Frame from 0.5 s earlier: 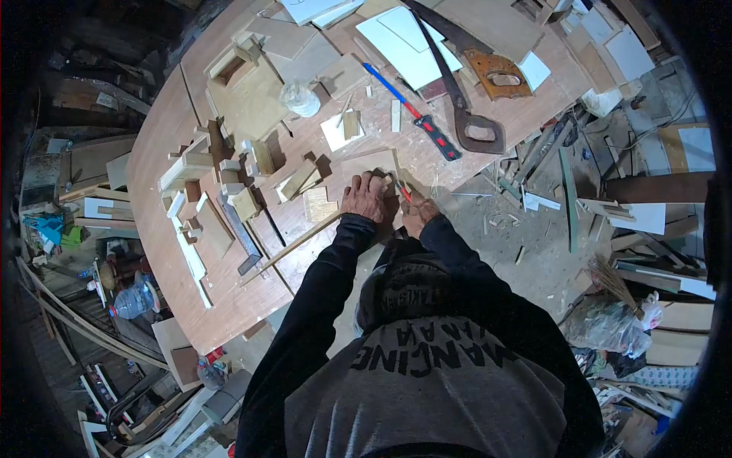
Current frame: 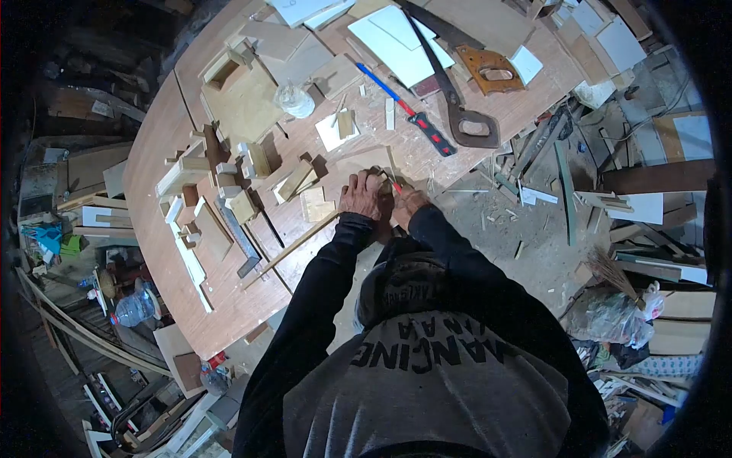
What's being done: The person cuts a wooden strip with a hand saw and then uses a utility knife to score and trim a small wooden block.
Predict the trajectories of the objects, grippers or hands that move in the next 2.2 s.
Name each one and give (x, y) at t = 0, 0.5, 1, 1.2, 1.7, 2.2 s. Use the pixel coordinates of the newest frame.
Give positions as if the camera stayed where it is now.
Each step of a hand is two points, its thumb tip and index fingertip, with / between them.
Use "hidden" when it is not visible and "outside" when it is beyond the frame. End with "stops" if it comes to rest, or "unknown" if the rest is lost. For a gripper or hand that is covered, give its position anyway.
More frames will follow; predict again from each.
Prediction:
red utility knife: (397, 188) (416, 192) (403, 189) (417, 187) (406, 189) (405, 188)
right hand: (396, 200)/(398, 198) (415, 195)/(423, 193) (391, 199)/(399, 197) (402, 195)/(406, 196) (405, 200)/(407, 195) (395, 199)/(401, 196)

